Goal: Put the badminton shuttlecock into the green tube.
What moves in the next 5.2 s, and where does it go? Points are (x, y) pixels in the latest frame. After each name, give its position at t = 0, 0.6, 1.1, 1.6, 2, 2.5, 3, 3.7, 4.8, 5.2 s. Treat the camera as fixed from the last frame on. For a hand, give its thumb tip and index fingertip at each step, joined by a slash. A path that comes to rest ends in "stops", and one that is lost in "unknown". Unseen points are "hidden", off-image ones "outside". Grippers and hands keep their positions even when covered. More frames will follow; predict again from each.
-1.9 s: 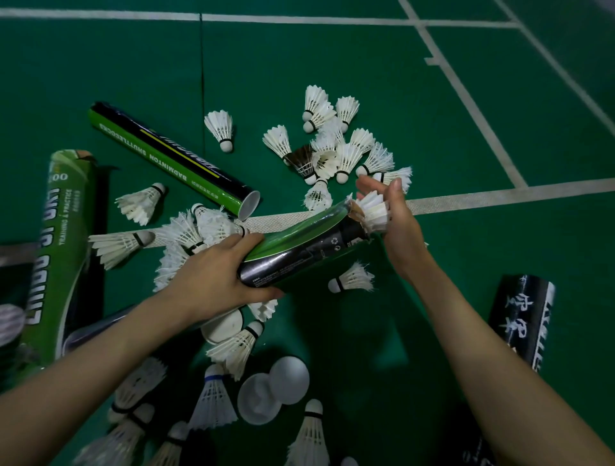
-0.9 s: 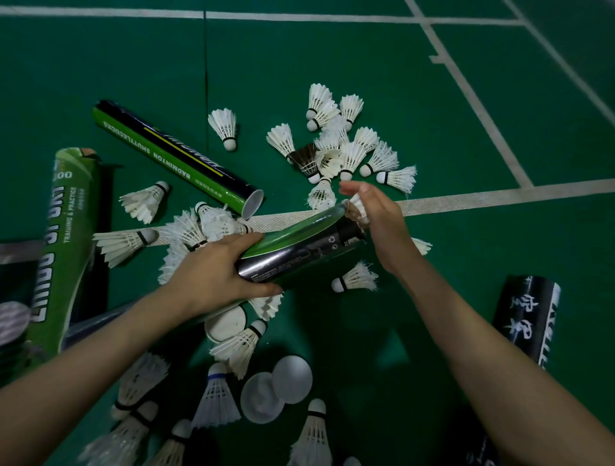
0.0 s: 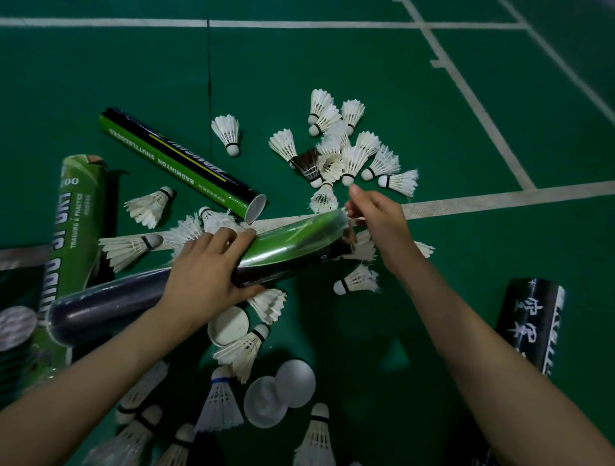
green and black tube with torn rim: (202, 277) (196, 284) (197, 291) (201, 291) (209, 291) (207, 287) (206, 292) (208, 287) (213, 275) (206, 274)
white feather shuttlecock: (360, 248) (360, 248) (360, 248) (355, 248) (346, 212) hidden hidden hidden hidden hidden
white feather shuttlecock: hidden (356, 221) (359, 218) (324, 271) stops
left hand: (262, 293)/(248, 236) (255, 299)/(241, 242) (261, 295)/(242, 240) (264, 291)/(244, 242) (275, 294)/(259, 236) (273, 290)/(256, 231) (278, 294)/(258, 236) (276, 286)/(257, 230) (264, 290)/(254, 231) (259, 288)/(249, 231)
right hand: (351, 189)/(344, 206) (371, 193)/(375, 211) (381, 194)/(378, 210) (349, 245)/(368, 237) (352, 199)/(348, 209) (310, 218)/(328, 177) (309, 223)/(319, 179) (314, 220)/(327, 181) (312, 234)/(329, 190) (306, 232)/(321, 183)

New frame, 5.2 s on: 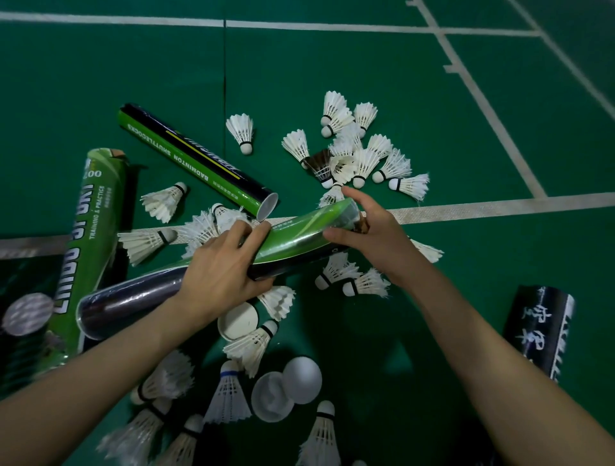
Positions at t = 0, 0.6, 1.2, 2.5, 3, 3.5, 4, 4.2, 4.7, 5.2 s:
green and black tube with torn rim: (221, 268) (223, 268) (206, 286) (198, 339) (173, 348) (203, 348) (212, 345) (221, 333) (225, 327) (231, 319)
white plastic tube lid: (302, 380) (302, 380) (302, 380) (302, 380) (302, 380) (299, 379) (372, 248) (350, 235) (347, 230) (349, 216)
left hand: (271, 284)/(263, 228) (276, 280)/(271, 224) (262, 298)/(262, 241) (253, 345)/(251, 291) (235, 340)/(221, 279) (254, 351)/(243, 285) (263, 341)/(249, 279) (274, 340)/(260, 277) (280, 334)/(266, 266) (283, 328)/(278, 268)
right hand: (321, 231)/(336, 183) (325, 230)/(344, 187) (336, 223)/(334, 212) (326, 259)/(326, 243) (300, 307)/(305, 296) (294, 389)/(293, 353) (355, 237)/(360, 232) (340, 226)/(346, 226) (352, 214)/(321, 221) (358, 189)/(324, 193)

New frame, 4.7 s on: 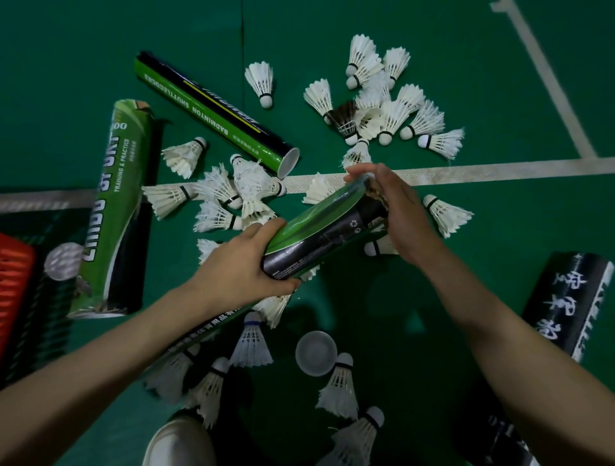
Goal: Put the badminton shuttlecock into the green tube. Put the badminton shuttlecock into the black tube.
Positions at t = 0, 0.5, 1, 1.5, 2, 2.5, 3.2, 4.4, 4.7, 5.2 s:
green and black tube with torn rim: (250, 274) (256, 267) (257, 261) (226, 291) (128, 331) (138, 344) (145, 285) stops
black tube with green stripe and yellow lettering: (216, 114) (216, 114) (216, 114) (216, 114) (216, 114) (216, 114) (222, 103) (319, 170) (412, 201) (442, 199)
white plastic tube lid: (375, 183) (378, 167) hidden hidden hidden hidden hidden hidden hidden hidden
left hand: (303, 285)/(289, 220) (306, 279)/(301, 222) (303, 276)/(296, 217) (288, 275)/(260, 220) (175, 274)/(129, 252) (164, 282)/(157, 239) (215, 175)/(220, 175) (279, 127)/(288, 136) (341, 159)/(345, 163) (311, 279)/(318, 241)
right hand: (381, 166)/(346, 174) (389, 137)/(351, 142) (372, 143)/(337, 141) (310, 164)/(298, 167) (155, 188)/(166, 172) (181, 225)/(171, 198) (260, 156)/(280, 131) (398, 225)/(395, 172) (369, 216)/(367, 153) (412, 221)/(396, 173)

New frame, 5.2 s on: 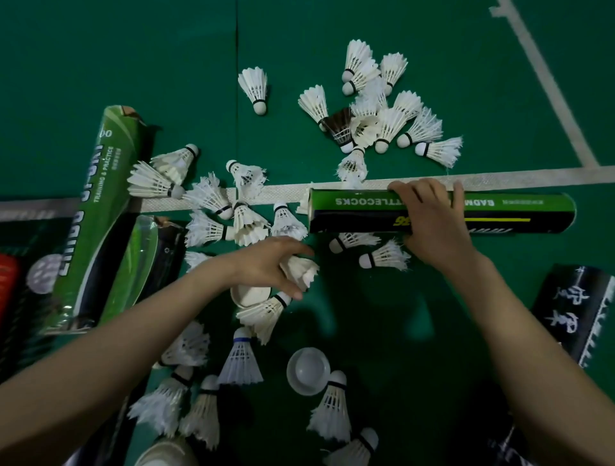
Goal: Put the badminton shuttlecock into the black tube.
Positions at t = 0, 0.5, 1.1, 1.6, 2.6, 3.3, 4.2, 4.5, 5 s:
black tube with green stripe and yellow lettering: (440, 211) (437, 211) (435, 184) (435, 180) (444, 180) (435, 182) (439, 181) (437, 181) (420, 175)
white feather shuttlecock: (301, 272) (317, 276) (280, 154) (333, 131) (339, 140) hidden hidden hidden hidden
black feather shuttlecock: (339, 130) (339, 130) (339, 130) (339, 130) (342, 116) (310, 113) (334, 149) (333, 150) hidden
left hand: (304, 294)/(312, 253) (313, 281)/(330, 242) (286, 153)/(284, 140) (333, 125)/(326, 107) (332, 119)/(334, 103) (309, 120)/(301, 130) (317, 108)/(311, 82) (313, 105)/(306, 99) (302, 112)/(303, 118)
right hand: (409, 233)/(392, 184) (409, 233)/(394, 185) (414, 204)/(412, 152) (410, 203)/(414, 148) (415, 192)/(416, 140) (406, 196)/(417, 144) (408, 188)/(409, 140) (408, 191)/(410, 140) (389, 188)/(394, 136)

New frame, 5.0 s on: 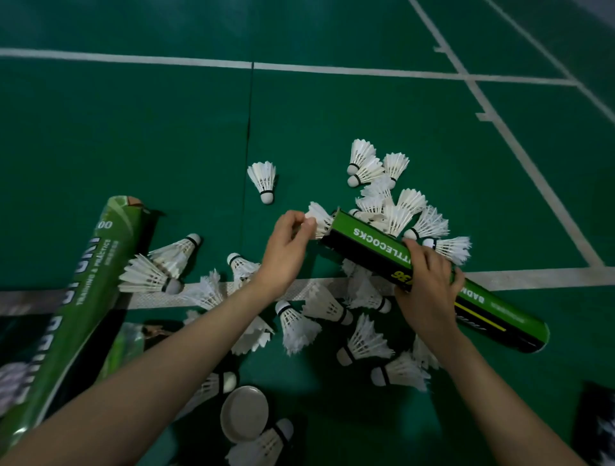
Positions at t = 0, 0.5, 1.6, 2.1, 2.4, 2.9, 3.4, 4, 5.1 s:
black tube with green stripe and yellow lettering: (433, 282) (424, 278) (416, 286) (417, 303) (419, 312) (436, 310) (437, 318) (431, 320) (443, 308)
white feather shuttlecock: (325, 304) (325, 304) (325, 304) (325, 304) (325, 304) (325, 304) (325, 304) (325, 304) (292, 252)
white feather shuttlecock: (263, 181) (263, 181) (287, 217) (268, 266) (293, 282) (315, 279) (316, 292) hidden hidden
white feather shuttlecock: (297, 327) (297, 327) (297, 327) (297, 327) (297, 327) (307, 327) (270, 271) hidden hidden
left hand: (313, 219)/(315, 224) (292, 206)/(277, 185) (282, 224)/(274, 224) (262, 274)/(252, 240) (304, 283)/(295, 256) (309, 340)/(308, 299) (249, 287)/(257, 259) (307, 280)/(296, 254) (287, 266)/(281, 278)
right hand: (401, 290)/(405, 240) (381, 284)/(388, 237) (387, 298)/(384, 246) (386, 317)/(382, 264) (385, 327)/(377, 274) (410, 329)/(402, 274) (411, 338)/(404, 284) (399, 339)/(394, 282) (412, 326)/(410, 270)

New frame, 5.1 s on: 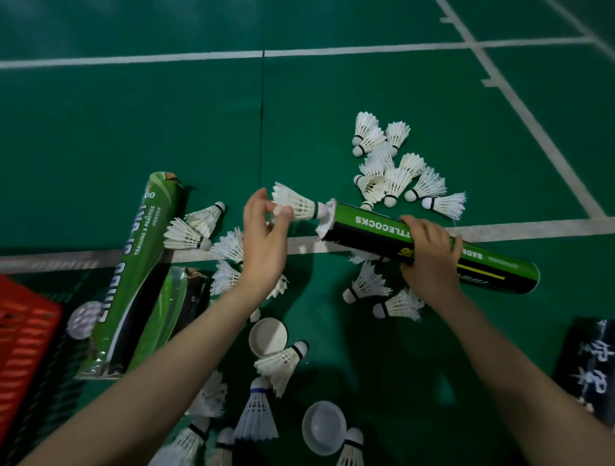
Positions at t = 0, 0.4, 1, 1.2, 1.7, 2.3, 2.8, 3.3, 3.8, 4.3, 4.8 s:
black tube with green stripe and yellow lettering: (430, 247) (429, 244) (422, 258) (422, 257) (426, 257) (426, 255) (463, 236) (473, 234) (528, 248) (539, 260) (532, 255)
white feather shuttlecock: (298, 204) (323, 200) (318, 242) (321, 240) (324, 241) hidden hidden hidden hidden hidden hidden
white feather shuttlecock: (277, 285) (277, 282) (278, 277) (282, 280) (273, 235) (308, 240) hidden hidden hidden hidden hidden
white feather shuttlecock: (365, 256) (365, 256) (365, 256) (365, 256) (365, 256) (365, 256) (365, 256) (368, 252) (357, 222) (384, 216) (385, 200)
left hand: (292, 208)/(287, 216) (327, 201)/(317, 179) (285, 279)/(283, 261) (275, 288)/(294, 267) (262, 246)/(265, 222) (291, 243)/(302, 219) (352, 187)/(342, 173) (369, 233)/(358, 227) (360, 225)/(355, 218) (398, 212)/(394, 210) (393, 191)/(396, 193)
right hand: (405, 265)/(401, 217) (401, 262)/(402, 212) (398, 277)/(388, 231) (400, 276)/(390, 230) (402, 277)/(394, 230) (404, 274)/(395, 227) (433, 255)/(427, 205) (449, 246)/(444, 201) (492, 261)/(482, 207) (503, 274)/(495, 215) (490, 268)/(483, 208)

